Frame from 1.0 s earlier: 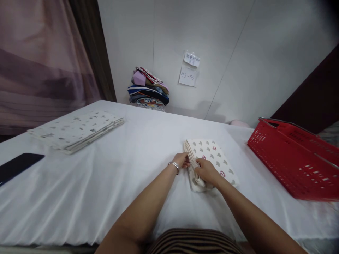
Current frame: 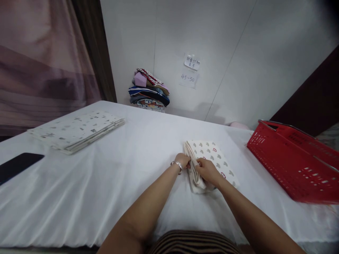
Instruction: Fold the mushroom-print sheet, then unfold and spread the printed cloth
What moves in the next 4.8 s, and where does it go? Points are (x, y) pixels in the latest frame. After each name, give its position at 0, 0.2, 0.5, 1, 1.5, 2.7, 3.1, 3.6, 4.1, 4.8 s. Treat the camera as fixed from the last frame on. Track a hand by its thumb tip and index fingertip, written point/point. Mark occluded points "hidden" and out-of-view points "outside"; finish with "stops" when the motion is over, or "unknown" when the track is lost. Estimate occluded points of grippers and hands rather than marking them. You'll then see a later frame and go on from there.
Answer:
left hand: (190, 159)/(190, 163) (189, 159)/(190, 163) (188, 160)/(190, 162) (188, 160)/(190, 161) (191, 155)/(190, 162) (191, 158)/(190, 161) (189, 158)/(188, 156) stops
right hand: (198, 167)/(196, 168) (197, 168)/(195, 165) (195, 168)/(194, 167) (193, 169)/(194, 168) (191, 169)/(192, 169) (184, 137)/(186, 141) (181, 139)/(185, 143) (184, 143)/(183, 140) (190, 155)/(189, 148) (200, 189)/(197, 177)

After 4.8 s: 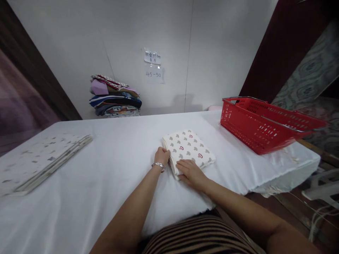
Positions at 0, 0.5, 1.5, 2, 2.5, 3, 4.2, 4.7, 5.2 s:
left hand: (168, 151)/(166, 152) (174, 150)/(172, 144) (182, 145)/(175, 139) (168, 140)/(161, 138) (163, 138)/(162, 139) (163, 136)/(162, 136) (178, 144)/(172, 137) (169, 140)/(164, 140) (168, 138)/(163, 138)
right hand: (179, 177)/(175, 167) (180, 176)/(174, 171) (197, 157)/(198, 148) (198, 157)/(197, 148) (198, 157)/(197, 149) (198, 157)/(197, 149) (185, 135)/(186, 131) (192, 138)/(194, 140) (188, 137)/(189, 137)

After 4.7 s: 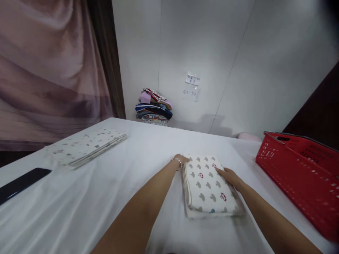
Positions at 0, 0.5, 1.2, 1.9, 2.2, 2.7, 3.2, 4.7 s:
folded mushroom-print sheet: (208, 185) (208, 183) (188, 167) (188, 166) stops
left hand: (190, 160)/(185, 158) (190, 158)/(184, 156) (160, 167)/(160, 165) (164, 163)/(162, 159) (165, 164)/(163, 161) (165, 166)/(163, 158) (164, 167)/(165, 159) (161, 166)/(164, 163)
right hand: (217, 168)/(219, 170) (212, 164)/(214, 165) (200, 175)/(198, 170) (213, 185)/(212, 192) (204, 182)/(207, 192) (209, 188)/(209, 188) (206, 187)/(207, 178) (210, 192)/(207, 184)

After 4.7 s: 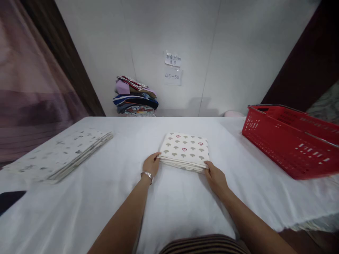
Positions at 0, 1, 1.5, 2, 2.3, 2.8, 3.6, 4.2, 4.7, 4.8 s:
folded mushroom-print sheet: (185, 150) (185, 154) (185, 153) (186, 154) (185, 154) (185, 153) (190, 156) stops
left hand: (157, 158)/(160, 154) (161, 158)/(159, 161) (160, 156)/(156, 160) (160, 152)/(158, 155) (161, 155)/(158, 158) (160, 158)/(157, 158) (169, 163)/(168, 159) (178, 170)/(178, 160) (171, 148)/(166, 149) (171, 148)/(166, 150)
right hand: (207, 170)/(204, 163) (204, 172)/(204, 168) (205, 172)/(205, 168) (206, 173)/(204, 168) (206, 173)/(204, 168) (206, 174)/(204, 168) (217, 171)/(215, 161) (192, 151)/(193, 144) (194, 153)/(195, 145) (195, 152)/(195, 145)

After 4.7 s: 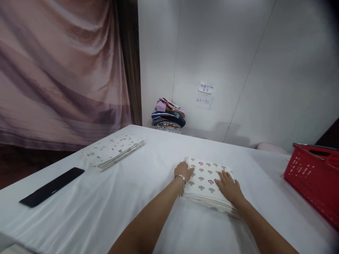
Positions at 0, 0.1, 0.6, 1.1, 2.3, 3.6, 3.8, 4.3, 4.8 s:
left hand: (193, 168)/(188, 167) (193, 168)/(188, 168) (188, 167)/(186, 170) (189, 162)/(187, 165) (185, 165)/(185, 168) (186, 176)/(186, 174) (185, 176)/(187, 175) (188, 178)/(188, 176) (188, 176)/(188, 178)
right hand: (217, 181)/(219, 173) (218, 181)/(219, 173) (217, 174)/(220, 168) (217, 171)/(219, 164) (202, 174)/(203, 166) (189, 172)/(189, 174) (187, 172)/(187, 174) (195, 160)/(190, 157) (191, 159)/(188, 159)

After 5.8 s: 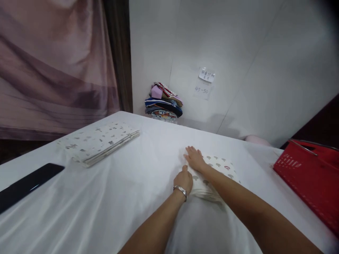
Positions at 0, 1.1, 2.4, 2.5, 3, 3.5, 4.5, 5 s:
folded mushroom-print sheet: (212, 176) (214, 174) (218, 174) stops
left hand: (187, 172)/(186, 167) (209, 178)/(205, 167) (210, 185)/(210, 183) (210, 185)/(210, 183) (240, 198)/(241, 199) (246, 199)/(247, 199) (249, 201)/(250, 204) (249, 201)/(248, 202)
right hand: (185, 155)/(185, 149) (218, 169)/(216, 162) (249, 203)/(245, 195) (249, 202)/(245, 196) (253, 202)/(246, 196) (251, 200)/(244, 195) stops

